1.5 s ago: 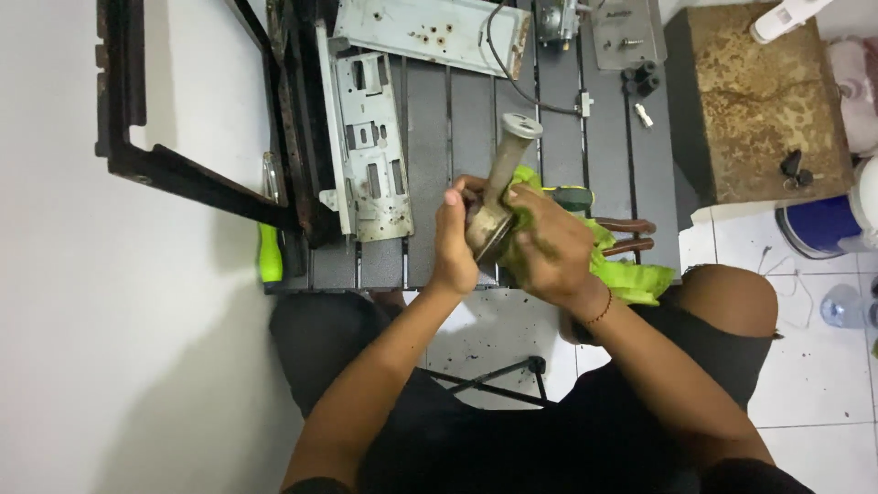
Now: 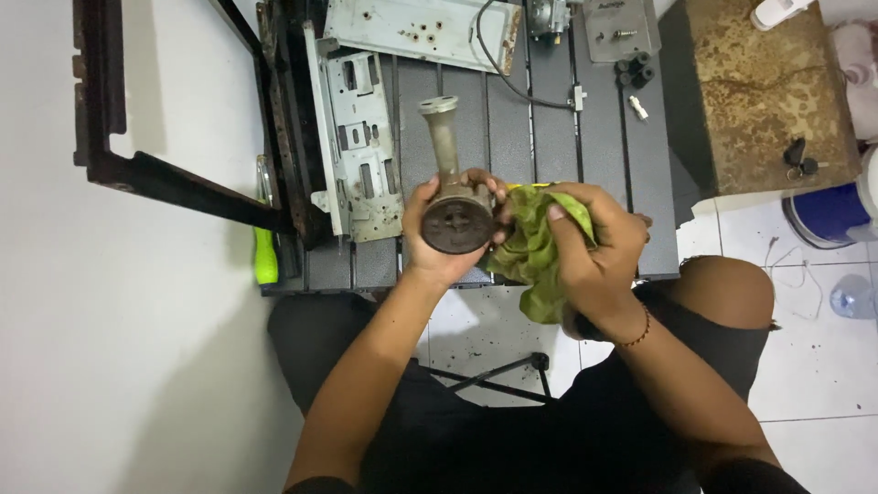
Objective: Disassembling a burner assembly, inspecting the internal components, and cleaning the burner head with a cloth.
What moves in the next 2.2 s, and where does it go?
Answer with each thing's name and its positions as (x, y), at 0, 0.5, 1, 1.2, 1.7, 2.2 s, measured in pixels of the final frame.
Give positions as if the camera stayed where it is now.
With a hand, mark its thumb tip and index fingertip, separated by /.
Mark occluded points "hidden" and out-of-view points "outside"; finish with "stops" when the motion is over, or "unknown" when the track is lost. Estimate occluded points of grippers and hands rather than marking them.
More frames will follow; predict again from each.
metal burner head with tube: (453, 199) (448, 192) (442, 181) (440, 182) (447, 183) (461, 189)
green cleaning cloth: (535, 247) (519, 232) (534, 224) (519, 218) (543, 234) (538, 246)
left hand: (430, 178)/(489, 182) (423, 172)/(472, 182) (426, 169)/(454, 173) (422, 167)/(459, 177) (415, 167)/(459, 173) (433, 180)/(479, 185)
right hand: (557, 204)/(545, 193) (447, 269)/(436, 236) (456, 247)/(450, 200) (451, 259)/(444, 222) (463, 241)/(463, 241) (479, 242)/(468, 238)

